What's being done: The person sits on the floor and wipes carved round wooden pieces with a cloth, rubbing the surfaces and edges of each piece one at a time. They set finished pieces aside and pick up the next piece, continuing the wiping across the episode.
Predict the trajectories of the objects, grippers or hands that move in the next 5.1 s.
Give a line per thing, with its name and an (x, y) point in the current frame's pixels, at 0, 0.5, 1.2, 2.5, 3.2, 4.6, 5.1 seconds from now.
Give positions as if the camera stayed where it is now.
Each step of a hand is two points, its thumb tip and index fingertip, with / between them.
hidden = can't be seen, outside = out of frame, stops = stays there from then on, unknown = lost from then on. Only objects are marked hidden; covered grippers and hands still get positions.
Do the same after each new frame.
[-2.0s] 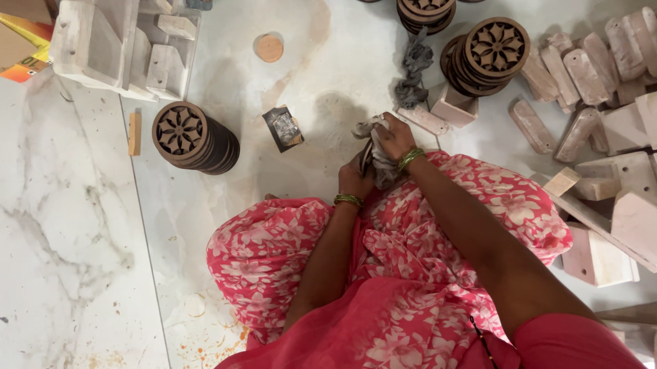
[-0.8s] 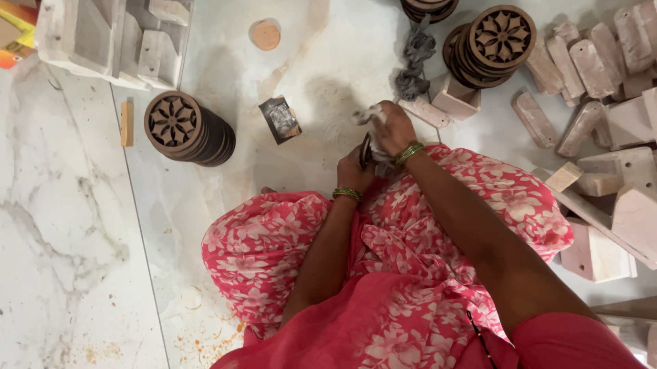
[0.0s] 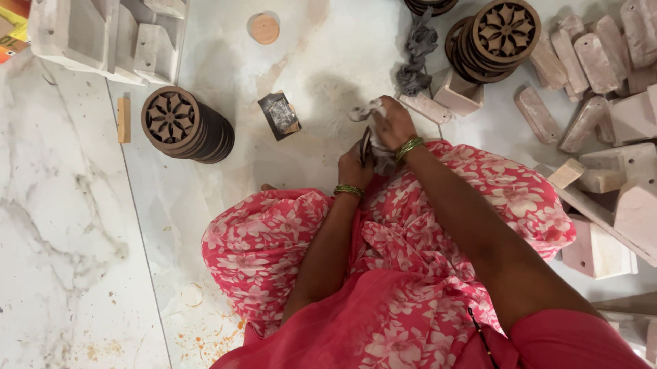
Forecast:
grey-white wiping cloth: (376, 128) (375, 128) (383, 128) (376, 121) (385, 119) (412, 107) (408, 104)
carved round wooden disc: (365, 146) (364, 145) (367, 142) (369, 151) (371, 146) (194, 87) (173, 113)
left hand: (372, 153)/(369, 137) (372, 153)/(369, 139) (377, 155)/(372, 141) (382, 158)/(380, 148) (381, 157)/(379, 142) (212, 109)/(188, 78) (210, 129)/(180, 95)
right hand: (374, 112)/(376, 108) (376, 114)/(381, 105) (375, 110)/(381, 105) (367, 112)/(378, 118) (365, 105)/(373, 111) (422, 71)/(425, 79) (408, 80)/(414, 84)

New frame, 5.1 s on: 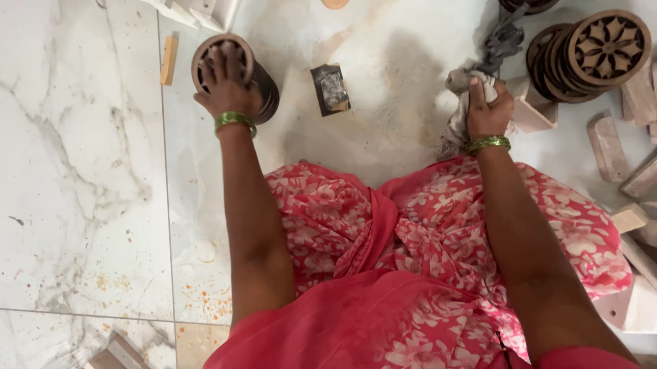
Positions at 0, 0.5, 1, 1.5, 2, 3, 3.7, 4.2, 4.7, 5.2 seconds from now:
grey-white wiping cloth: (464, 105) (524, 60) (589, 36) (580, 26) (415, 139) (544, 190) (607, 199) (460, 110) (442, 134) (424, 122)
carved round wooden disc: (609, 47) (609, 47) (602, 37) (595, 28) (411, 148) (399, 145) (386, 140) (413, 119) (413, 119) (405, 127)
left hand: (252, 87)/(229, 45) (292, 89)/(281, 43) (351, 126)/(359, 93) (353, 124)/(364, 96) (398, 149)/(402, 111) (390, 153)/(381, 144) (384, 140)/(371, 136) (411, 122)/(403, 106) (406, 132)/(401, 119) (401, 137)/(397, 123)
right hand: (472, 79)/(476, 84) (519, 55)/(543, 61) (553, 58)/(642, 23) (523, 63)/(621, 1) (415, 174)/(419, 108) (592, 177)/(558, 153) outside/(633, 150) (474, 95)/(469, 88) (451, 107)/(445, 107) (427, 121)/(436, 106)

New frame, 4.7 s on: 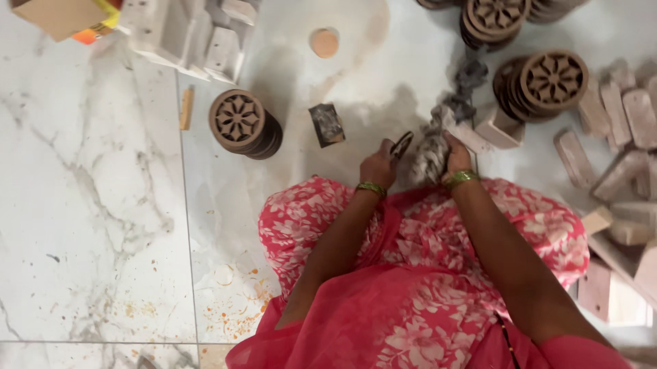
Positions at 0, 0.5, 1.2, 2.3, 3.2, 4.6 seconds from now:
grey-white wiping cloth: (431, 154) (413, 145) (412, 155) (397, 157) (398, 141) (396, 148)
carved round wooden disc: (401, 145) (394, 154) (397, 164) (384, 163) (388, 157) (389, 159)
left hand: (398, 154)/(392, 143) (394, 159)/(389, 147) (391, 171)/(395, 156) (387, 168)/(391, 157) (390, 164)/(393, 144) (390, 172)/(392, 148)
right hand: (436, 130)/(431, 130) (415, 144)/(422, 130) (414, 138)/(413, 134) (404, 140)/(402, 135) (403, 129)/(406, 129) (403, 130)/(405, 127)

